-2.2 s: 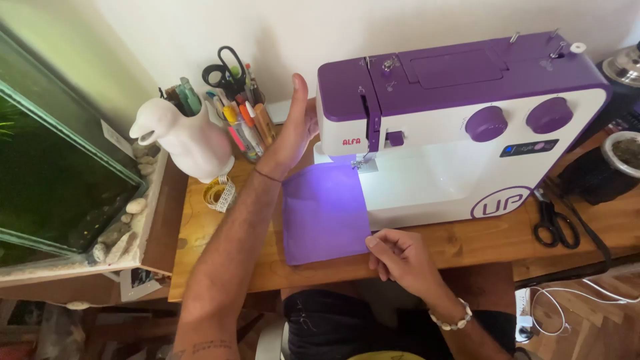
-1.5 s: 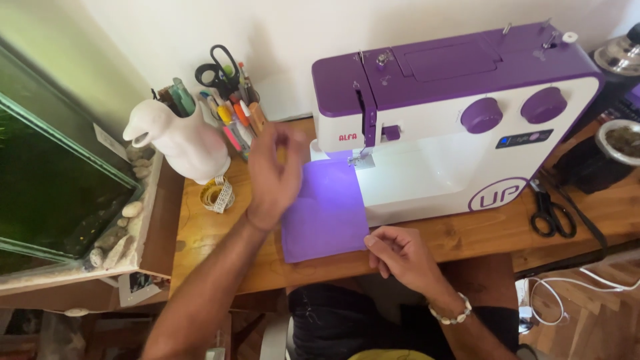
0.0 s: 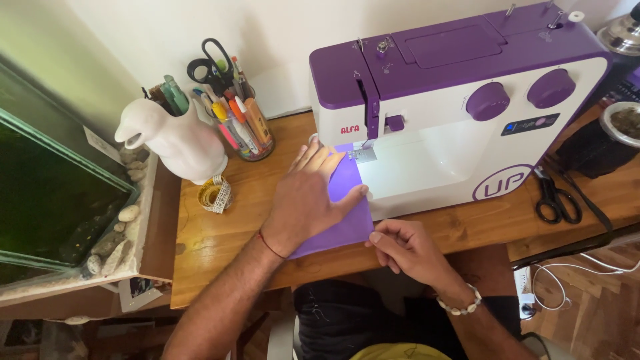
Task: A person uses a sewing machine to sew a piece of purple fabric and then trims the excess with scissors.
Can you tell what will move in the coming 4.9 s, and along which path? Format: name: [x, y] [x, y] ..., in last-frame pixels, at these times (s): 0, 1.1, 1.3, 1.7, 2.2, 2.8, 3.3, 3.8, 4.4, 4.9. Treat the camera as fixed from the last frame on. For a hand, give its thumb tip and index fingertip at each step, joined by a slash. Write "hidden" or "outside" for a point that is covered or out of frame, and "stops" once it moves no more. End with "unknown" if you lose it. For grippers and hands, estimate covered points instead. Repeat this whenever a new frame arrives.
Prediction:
purple fabric piece: [328, 204] [328, 199] [329, 197] [329, 194] [329, 188] [326, 182] [323, 178] [322, 173] [320, 170] [317, 166]
left hand: [366, 189]/[342, 156] [365, 180]/[334, 158] [365, 178]/[334, 154] [371, 184]/[335, 158] [370, 179]/[327, 163] [362, 167]/[331, 154] [361, 185]/[334, 168] [359, 179]/[332, 164] [358, 188]/[339, 148] [355, 186]/[338, 137]
right hand: [372, 236]/[369, 250] [373, 223]/[367, 238] [374, 221]/[366, 235] [375, 218]/[365, 230] [373, 210]/[363, 224] [372, 211]/[379, 196] [359, 217]/[360, 190] stops

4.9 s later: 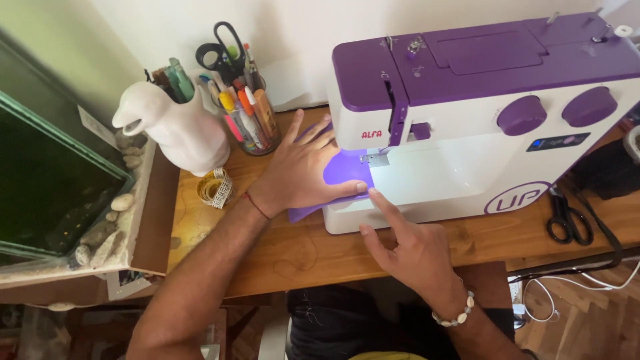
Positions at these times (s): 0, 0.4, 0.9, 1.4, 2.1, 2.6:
purple fabric piece: [327, 168] [324, 165] [324, 161] [325, 157] [324, 152] [320, 146]
left hand: [367, 192]/[351, 138] [367, 189]/[354, 133] [367, 184]/[354, 128] [365, 180]/[356, 125] [366, 174]/[347, 156] [360, 170]/[350, 153]
right hand: [367, 230]/[371, 195] [366, 231]/[370, 192] [365, 230]/[369, 188] [366, 226]/[367, 184] [369, 220]/[369, 179] [403, 229]/[400, 200]

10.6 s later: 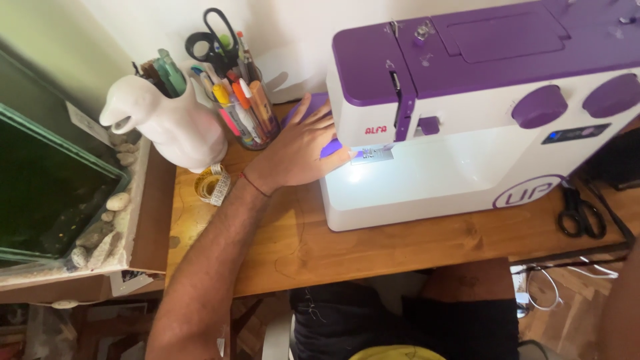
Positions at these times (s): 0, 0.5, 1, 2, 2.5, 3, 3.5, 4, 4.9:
purple fabric piece: [319, 133] [320, 133] [317, 132] [322, 141] [322, 141] [315, 148] [330, 225] [330, 229] [326, 217]
left hand: [354, 155]/[362, 121] [353, 156]/[362, 122] [343, 129]/[364, 125] [330, 48]/[372, 57] [308, 50]/[338, 34] [287, 178]/[289, 183] [360, 272]/[374, 261] [391, 301]/[386, 287] [317, 64]/[365, 54]

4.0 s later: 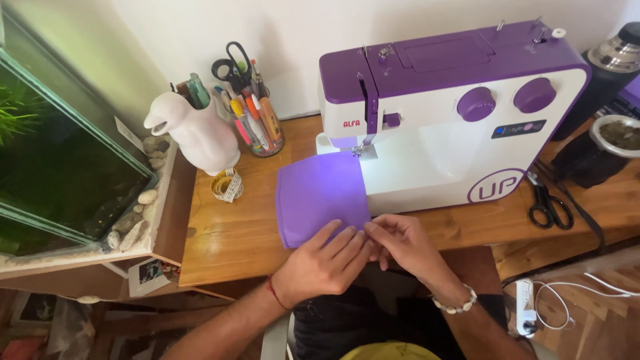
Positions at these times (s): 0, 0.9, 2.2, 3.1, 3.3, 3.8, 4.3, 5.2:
purple fabric piece: [322, 200] [322, 197] [321, 190] [321, 188] [321, 186] [321, 185] [319, 180] [320, 176]
left hand: [369, 251]/[366, 243] [309, 67]/[350, 65] [352, 192]/[359, 161] [353, 185]/[344, 151] [356, 180]/[344, 149] [359, 180]/[339, 151] [359, 176]/[339, 146] [357, 172]/[339, 133]
right hand: [364, 227]/[364, 241] [365, 225]/[369, 248] [367, 223]/[370, 247] [364, 218]/[367, 243] [366, 217]/[356, 236] [367, 213]/[356, 231] [365, 208]/[354, 225] [363, 198]/[355, 225]

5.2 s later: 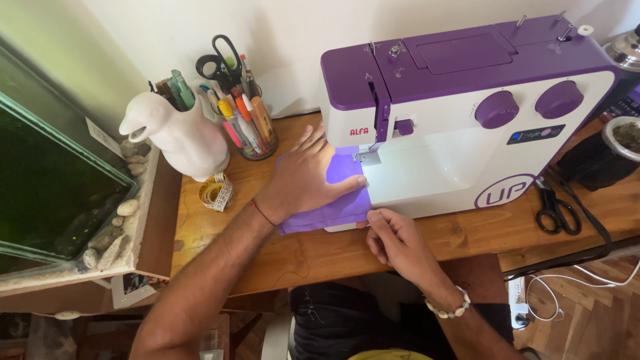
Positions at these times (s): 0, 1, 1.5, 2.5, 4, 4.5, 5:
purple fabric piece: [322, 187] [323, 178] [323, 173] [320, 160] [318, 152] [318, 148] [317, 145]
left hand: [364, 182]/[341, 138] [365, 175]/[339, 152] [369, 169]/[345, 141] [360, 166]/[357, 141] [358, 172]/[346, 143] [358, 171]/[348, 135] [350, 167]/[347, 148]
right hand: [370, 210]/[362, 239] [375, 207]/[372, 212] [358, 212]/[360, 189] [350, 211]/[359, 181] [357, 210]/[361, 174] [356, 210]/[361, 172] [366, 211]/[362, 173]

